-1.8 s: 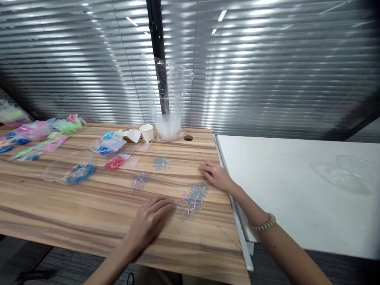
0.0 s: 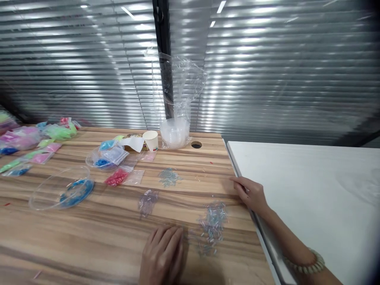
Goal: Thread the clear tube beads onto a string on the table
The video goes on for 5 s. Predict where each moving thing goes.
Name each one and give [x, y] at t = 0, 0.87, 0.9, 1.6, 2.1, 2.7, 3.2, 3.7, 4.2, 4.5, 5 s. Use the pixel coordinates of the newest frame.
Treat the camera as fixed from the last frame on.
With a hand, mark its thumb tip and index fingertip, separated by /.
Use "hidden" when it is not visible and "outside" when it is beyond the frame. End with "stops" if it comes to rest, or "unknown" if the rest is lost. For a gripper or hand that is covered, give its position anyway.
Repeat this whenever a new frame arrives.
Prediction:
clear blue tube bead: hidden hidden hidden hidden hidden [177, 253] [177, 253] [177, 253] [177, 253] [182, 253] [184, 258]
left hand: [178, 240]/[186, 233] [200, 238]/[197, 209] [202, 236]/[198, 207] [184, 269]/[191, 231] [187, 252]/[187, 232] [191, 252]/[188, 244] outside/[182, 248] [169, 278]/[181, 246] [176, 263]/[183, 243] [185, 266]/[186, 258] [192, 260]/[183, 258]
right hand: [237, 183]/[229, 180] [237, 180]/[228, 178] [236, 180]/[228, 178] [234, 179]/[226, 177] [234, 181]/[225, 179] [234, 181]/[225, 179] [231, 183]/[224, 182] [232, 183]/[225, 181] [234, 182]/[226, 180] [234, 182]/[226, 180] [243, 203]/[232, 196]

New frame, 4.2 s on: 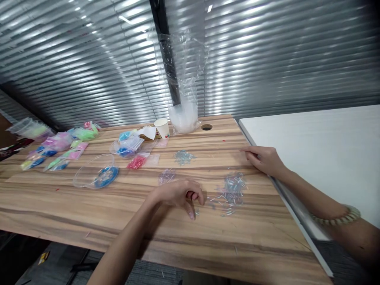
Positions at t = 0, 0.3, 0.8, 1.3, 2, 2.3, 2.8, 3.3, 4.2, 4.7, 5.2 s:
clear blue tube bead: [198, 214] [202, 211] [204, 212] [206, 212] [187, 167] [179, 154] hidden hidden hidden hidden hidden
clear blue tube bead: hidden [244, 249] [244, 249] [243, 245] [239, 247] [242, 218] [198, 160] hidden hidden hidden hidden
left hand: [198, 224]/[203, 208] [206, 225]/[206, 219] [212, 216]/[204, 219] [205, 207]/[202, 216] [185, 170]/[186, 172] [178, 155]/[181, 156] [182, 154]/[186, 155] [224, 216]/[225, 183] [213, 222]/[215, 197] [211, 220]/[211, 196] [211, 240]/[212, 207]
right hand: [249, 153]/[240, 152] [249, 153]/[240, 153] [261, 167]/[248, 164] [247, 247]/[238, 240] [236, 247]/[237, 254] [248, 219]/[243, 226] [197, 164]/[192, 163] [280, 245]/[266, 231] [278, 247]/[265, 233] [274, 249]/[259, 234] [276, 272]/[251, 250]

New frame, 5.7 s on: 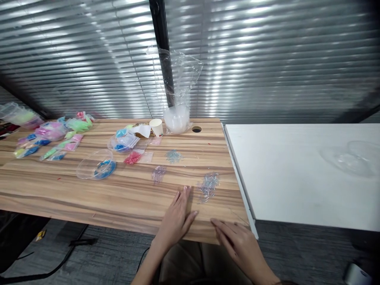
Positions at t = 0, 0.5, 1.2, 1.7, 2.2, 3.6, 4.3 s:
left hand: [196, 212]/[190, 189] [195, 212]/[191, 189] [189, 210]/[187, 189] [183, 210]/[185, 190] [167, 196]/[167, 178] [188, 216]/[192, 197] unknown
right hand: [223, 229]/[212, 221] [222, 229]/[213, 220] [221, 223]/[215, 212] stops

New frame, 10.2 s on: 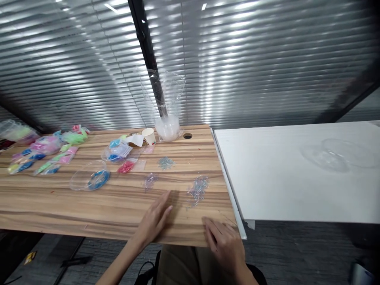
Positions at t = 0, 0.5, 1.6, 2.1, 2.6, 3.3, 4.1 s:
left hand: [171, 208]/[174, 191] [182, 216]/[185, 196] [178, 223]/[180, 201] [173, 192]/[174, 178] [178, 205]/[184, 189] [156, 200]/[158, 184] [181, 199]/[187, 185]
right hand: [210, 228]/[203, 219] [210, 228]/[204, 218] [210, 227]/[205, 219] [211, 228]/[204, 219] [211, 227]/[205, 218] [210, 229]/[204, 221] [214, 218]/[205, 213]

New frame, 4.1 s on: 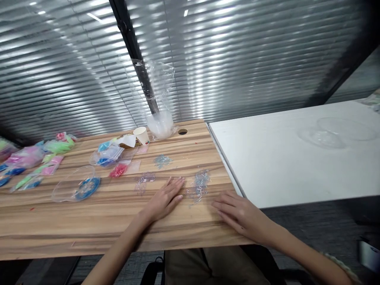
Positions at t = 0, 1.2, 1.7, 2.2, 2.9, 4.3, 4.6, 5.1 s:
pile of mixed blue and purple tube beads: [201, 184] [199, 179] [198, 181] [195, 196] [195, 196] [201, 181] [201, 185] [199, 185]
left hand: [182, 197]/[187, 181] [181, 196]/[180, 175] [181, 195]/[183, 176] [173, 189]/[176, 174] [130, 175]/[126, 162] [154, 174]/[158, 175] [178, 186]/[184, 185] [187, 195]/[192, 188]
right hand: [220, 212]/[209, 209] [193, 192]/[185, 186] [196, 187]/[190, 186] [180, 184]/[178, 173] [147, 204]/[153, 184] [194, 219]/[193, 194] [204, 221]/[198, 200] [203, 220]/[198, 199]

